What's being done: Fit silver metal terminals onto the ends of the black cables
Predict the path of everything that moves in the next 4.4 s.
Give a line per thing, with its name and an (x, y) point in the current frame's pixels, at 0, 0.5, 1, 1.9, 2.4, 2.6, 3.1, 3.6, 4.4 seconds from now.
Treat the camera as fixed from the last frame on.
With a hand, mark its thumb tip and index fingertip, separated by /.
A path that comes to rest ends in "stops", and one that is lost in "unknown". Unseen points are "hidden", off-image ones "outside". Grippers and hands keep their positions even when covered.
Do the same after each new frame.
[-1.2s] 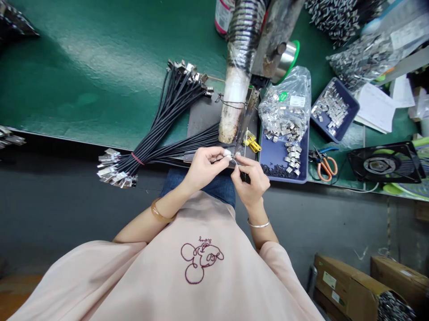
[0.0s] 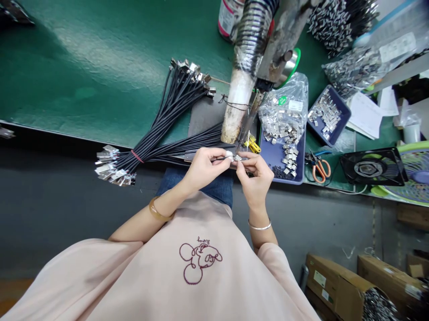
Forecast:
silver metal terminal: (238, 158) (237, 157) (238, 159) (236, 157) (237, 157) (238, 159) (241, 164) (239, 171) (238, 169)
thin solder wire: (249, 143) (250, 140) (250, 141) hidden hidden hidden hidden hidden (258, 148)
left hand: (231, 161)/(233, 165) (233, 159)/(233, 160) (232, 160)/(233, 163) (231, 160)/(230, 162) (232, 160)/(232, 160) (232, 162)/(232, 162) (233, 166)/(233, 166) (229, 177)/(231, 179) (230, 175)/(230, 175)
right hand: (238, 163)/(239, 166) (239, 162)/(238, 167) (238, 162)/(238, 166) (237, 161)/(237, 165) (237, 162)/(237, 166) (238, 163)/(237, 169) (242, 170)/(242, 173) (252, 166)/(253, 169) (261, 170)/(259, 173)

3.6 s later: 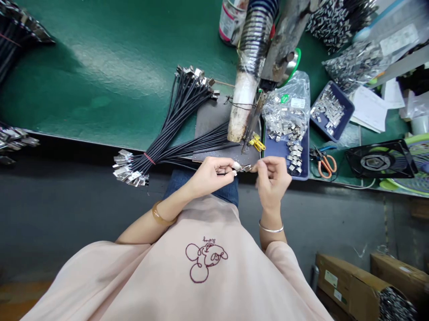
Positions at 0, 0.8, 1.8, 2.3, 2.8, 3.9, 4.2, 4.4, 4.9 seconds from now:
silver metal terminal: (246, 169) (245, 166) (245, 161) (244, 164) (243, 160) (242, 158) (241, 158) (242, 160) hidden
left hand: (236, 174)/(239, 176) (237, 172)/(237, 172) (237, 168)/(232, 169) (239, 168)/(236, 171) (238, 162)/(236, 166) (238, 160)/(235, 163) (238, 160)/(235, 163) (238, 163)/(236, 167) (224, 154)/(225, 155)
right hand: (258, 163)/(259, 166) (267, 166)/(265, 170) (249, 161)/(244, 168) (246, 165)/(248, 171) (247, 165)/(246, 167) (247, 160)/(246, 164) (246, 158)/(244, 162) (251, 160)/(250, 162) (283, 144)/(285, 145)

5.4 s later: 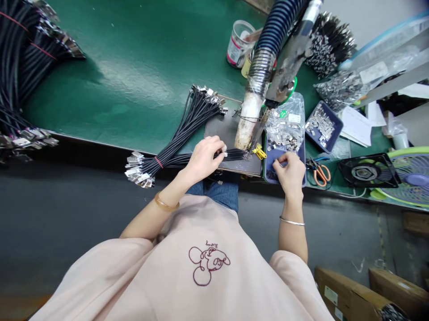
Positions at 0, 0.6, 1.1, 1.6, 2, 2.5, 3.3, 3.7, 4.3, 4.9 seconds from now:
silver metal terminal: hidden (269, 173) (248, 167) (248, 169) (247, 167) (247, 164) stops
thin solder wire: hidden (276, 152) (260, 141) (260, 145) (254, 153) (261, 153) hidden hidden hidden hidden
left hand: (224, 153)/(224, 156) (246, 183)/(247, 186) (250, 172)/(244, 174) (253, 173)/(243, 179) (246, 176)/(242, 176) (245, 166)/(243, 170) (246, 162)/(243, 168) (245, 165)/(244, 170) (244, 164)/(242, 170) (242, 164)/(241, 167)
right hand: (277, 162)/(280, 164) (275, 164)/(277, 169) (250, 170)/(248, 170) (249, 173)/(247, 171) (255, 173)/(251, 172) (253, 170)/(254, 170) (249, 169)/(247, 169) (252, 166)/(252, 168) (249, 166)/(248, 169) (249, 165)/(248, 169)

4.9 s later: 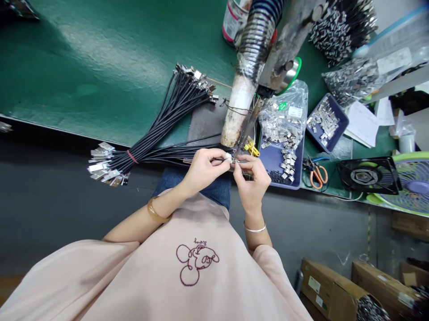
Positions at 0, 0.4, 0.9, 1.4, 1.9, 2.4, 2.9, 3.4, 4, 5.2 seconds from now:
black cable: (168, 161) (170, 161) (170, 162) (169, 161) (170, 162) (170, 161) (169, 166) (168, 171) (169, 165) (166, 164)
silver metal terminal: (235, 161) (237, 160) (237, 164) (236, 161) (236, 161) (236, 164) (240, 195) (236, 184) (237, 170) (235, 168)
thin solder wire: hidden hidden hidden hidden hidden hidden (271, 159) (262, 155) (253, 151) hidden
left hand: (230, 163)/(229, 166) (230, 162)/(232, 164) (230, 165)/(232, 168) (230, 163)/(233, 166) (231, 163)/(233, 164) (231, 167)/(231, 168) (230, 196)/(233, 200) (234, 185)/(229, 187) (231, 173)/(227, 174) (232, 171)/(227, 172)
right hand: (237, 165)/(236, 169) (237, 164)/(235, 168) (249, 169)/(250, 169) (238, 165)/(237, 169) (238, 166)/(236, 169) (238, 171)/(235, 174) (278, 178)/(278, 180) (270, 166)/(271, 170) (240, 169)/(236, 174) (256, 174)/(257, 170)

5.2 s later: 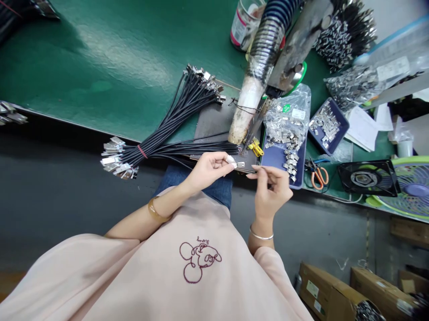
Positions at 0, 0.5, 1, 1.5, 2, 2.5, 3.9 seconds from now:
silver metal terminal: (241, 165) (240, 159) (240, 158) (238, 184) hidden hidden hidden
silver metal terminal: hidden hidden hidden hidden hidden (285, 167) (243, 164)
thin solder wire: hidden hidden hidden (291, 170) hidden hidden (272, 155)
left hand: (238, 168)/(233, 169) (239, 161)/(235, 163) (239, 159)/(236, 159) (232, 185)/(230, 189) (229, 164)/(229, 168) (233, 182)/(236, 185) (240, 168)/(236, 172)
right hand: (261, 171)/(263, 167) (243, 164)/(245, 169) (244, 163)/(244, 167) (295, 206)/(290, 209) (286, 170)/(288, 178) (284, 169)/(288, 176) (256, 173)/(251, 172)

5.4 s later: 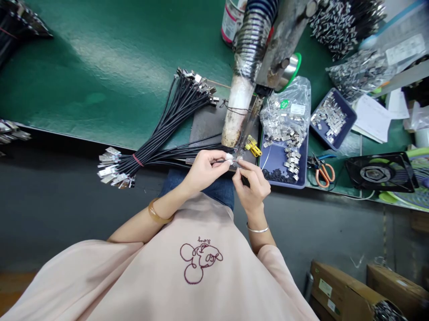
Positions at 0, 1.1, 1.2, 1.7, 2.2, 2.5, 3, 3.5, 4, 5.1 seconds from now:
silver metal terminal: (235, 162) (237, 161) (237, 161) (238, 161) (233, 165) (234, 164) (234, 162) (234, 163) (235, 164) (235, 177)
thin solder wire: (267, 158) (269, 157) (269, 157) (269, 157) (265, 156) (265, 157) (265, 159) (267, 157) (268, 156) (270, 148)
left hand: (233, 164)/(233, 166) (229, 164)/(233, 167) (229, 164)/(233, 166) (229, 165)/(234, 166) (232, 167)/(230, 167) (231, 167)/(231, 167) (231, 164)/(231, 163) (232, 164)/(231, 163) (230, 167)/(231, 166) (229, 176)/(226, 179)
right hand: (239, 171)/(234, 173) (239, 168)/(237, 171) (239, 167)/(237, 170) (240, 168)/(237, 172) (237, 168)/(237, 173) (237, 167)/(235, 172) (237, 166)/(235, 170) (238, 167)/(235, 172) (237, 170)/(236, 174) (245, 189)/(247, 175)

